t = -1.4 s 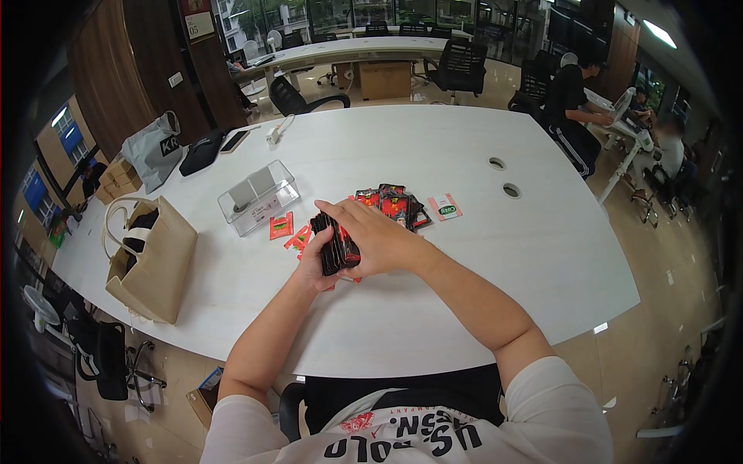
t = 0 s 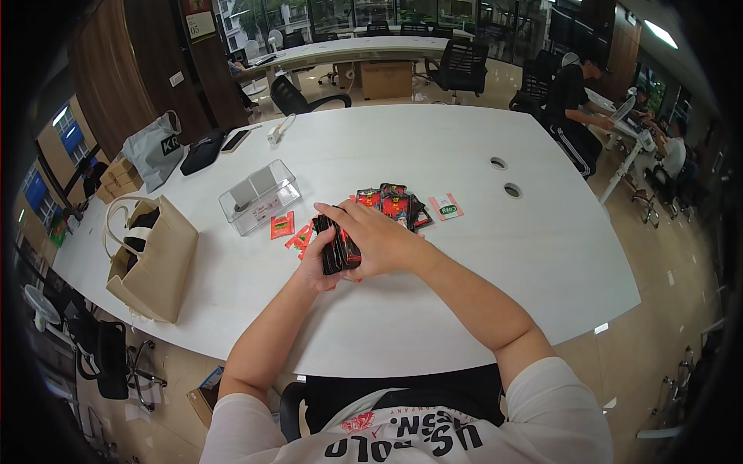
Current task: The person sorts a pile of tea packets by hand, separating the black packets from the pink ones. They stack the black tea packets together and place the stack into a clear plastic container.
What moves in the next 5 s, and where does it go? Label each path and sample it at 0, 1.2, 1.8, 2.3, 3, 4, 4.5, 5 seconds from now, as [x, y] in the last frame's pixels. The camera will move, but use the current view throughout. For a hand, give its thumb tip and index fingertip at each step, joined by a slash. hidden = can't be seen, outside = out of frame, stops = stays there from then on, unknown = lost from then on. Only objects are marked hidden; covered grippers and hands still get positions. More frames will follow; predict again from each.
thick stack of black tea packets: [337, 245] [339, 245] [340, 247] [340, 247] [338, 247] [340, 227] [349, 229] [228, 192]
left hand: [329, 226]/[356, 225] [327, 226]/[355, 226] [336, 233]/[357, 231] [335, 232]/[357, 229] [294, 212]/[354, 211] [334, 214]/[347, 213] [354, 240]/[360, 232] [223, 200]/[236, 186]
right hand: [352, 273]/[321, 205] [350, 273]/[320, 204] [353, 275]/[322, 206] [353, 274]/[325, 203] [354, 277]/[323, 208] [351, 258]/[332, 190] [347, 267]/[338, 180] [328, 219]/[327, 192]

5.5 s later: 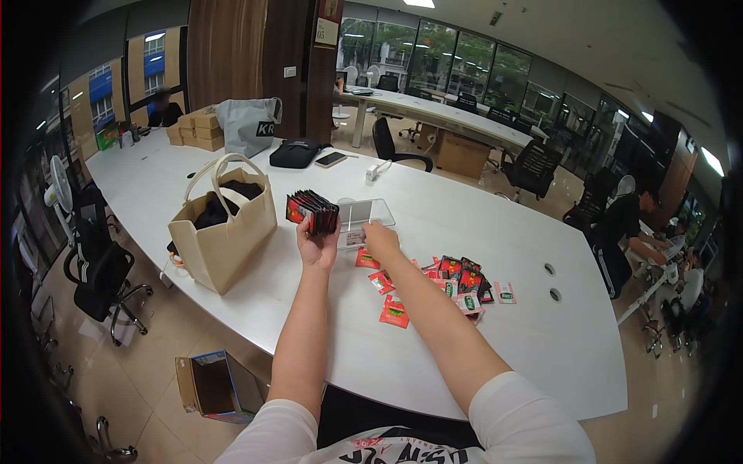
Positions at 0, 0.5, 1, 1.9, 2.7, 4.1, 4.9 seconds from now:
thick stack of black tea packets: [312, 212] [391, 228] [543, 347] [548, 370] stops
clear plastic container: [359, 223] [467, 287] [523, 375] [517, 369] stops
left hand: [303, 218]/[314, 209] [377, 254]/[401, 219] [536, 366]/[545, 336] [536, 388]/[550, 357] [538, 390]/[522, 353] [528, 386]/[521, 365] [527, 387]/[522, 364]
right hand: [366, 242]/[366, 232] [472, 320]/[475, 311] [515, 398]/[520, 386] [541, 384]/[561, 366] [547, 384]/[561, 368] [549, 382]/[561, 366] [544, 385]/[561, 369]

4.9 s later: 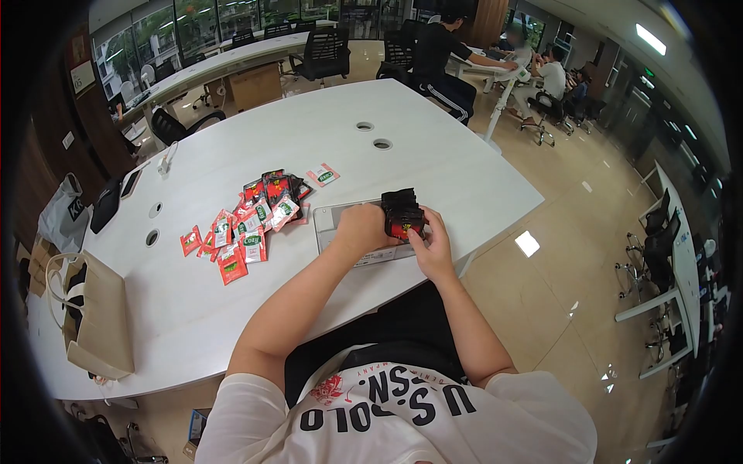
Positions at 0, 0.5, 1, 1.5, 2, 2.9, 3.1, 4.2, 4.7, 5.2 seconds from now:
thick stack of black tea packets: [403, 216] [398, 217] [385, 220] [388, 218] [390, 218] [391, 216] [395, 215] [413, 215] stops
small bunch of black tea packets: hidden hidden [267, 185] [277, 181] [288, 183] [291, 172] [297, 150] [402, 222] [399, 227] [407, 230]
left hand: [397, 243]/[374, 227] [399, 243]/[373, 229] [355, 195]/[334, 205] [288, 193]/[254, 185] [287, 197]/[266, 169] [292, 181]/[287, 169] [297, 160]/[295, 152] [401, 249]/[374, 232] [385, 249]/[378, 244] [394, 239]/[375, 247]
right hand: [410, 231]/[417, 206] [409, 230]/[417, 202] [410, 229]/[421, 200] [412, 228]/[421, 201] [413, 229]/[422, 204] [411, 230]/[419, 207] [411, 229]/[419, 207] [413, 231]/[419, 213] [415, 230]/[419, 214] [430, 227]/[424, 210]

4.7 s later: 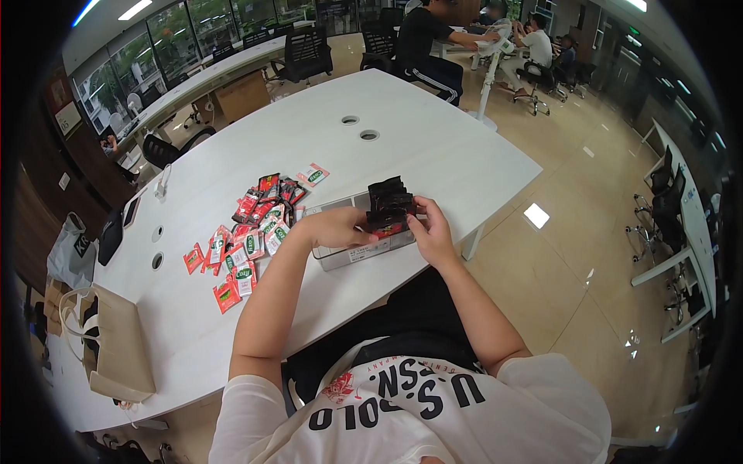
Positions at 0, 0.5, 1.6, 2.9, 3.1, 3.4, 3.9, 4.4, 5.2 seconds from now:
black and red tea packet: hidden hidden hidden [436, 212] [446, 191] [431, 195] [430, 195] [431, 235] [403, 228]
left hand: [377, 241]/[371, 237] [386, 229]/[369, 240] [376, 218]/[377, 214] [421, 213]/[407, 206] [404, 244]/[364, 233] [416, 249]/[377, 238] [410, 247]/[371, 218] [400, 246]/[372, 216] [393, 244]/[392, 219]
right hand: [407, 218]/[410, 201] [421, 212]/[414, 196] [411, 212]/[413, 191] [424, 221]/[425, 209] [447, 204]/[435, 195] [439, 209]/[426, 202] [439, 208]/[425, 208] [436, 240]/[429, 224] [410, 233]/[411, 226]

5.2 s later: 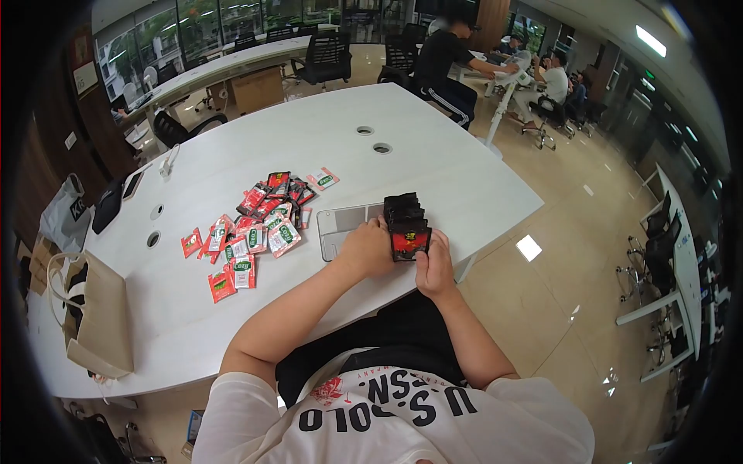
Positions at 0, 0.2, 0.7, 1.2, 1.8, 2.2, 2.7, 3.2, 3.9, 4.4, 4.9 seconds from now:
thick stack of black tea packets: [404, 215] [400, 215] [408, 175] stops
clear plastic container: [369, 232] [370, 233] [381, 192] stops
black and red tea packet: [410, 242] [412, 243] [411, 200] [414, 209] [282, 154] [293, 168] [297, 168] [295, 169] hidden hidden hidden
black and red tea packet: hidden hidden hidden hidden [271, 185] [253, 172] [278, 167] [283, 173] [247, 184] [258, 193] [265, 191]
black and red tea packet: hidden hidden hidden hidden hidden hidden hidden hidden [294, 210] [293, 212] [276, 205]
left hand: [396, 257]/[397, 232] [379, 264]/[369, 243] [372, 208]/[367, 193] [279, 191]/[259, 177] [280, 193]/[263, 182] [256, 177]/[251, 175] [278, 177]/[273, 167] [268, 156]/[285, 160] [256, 196]/[247, 180] [264, 208]/[257, 188] [269, 204]/[270, 189]
right hand: [417, 249]/[418, 242] [418, 248]/[418, 240] [420, 210]/[422, 203] [421, 216]/[425, 210] [293, 166]/[300, 177] [299, 178]/[301, 190] [307, 174]/[301, 181] [302, 173]/[303, 174] [291, 211]/[293, 203] [290, 215]/[290, 206] [288, 196]/[290, 195]

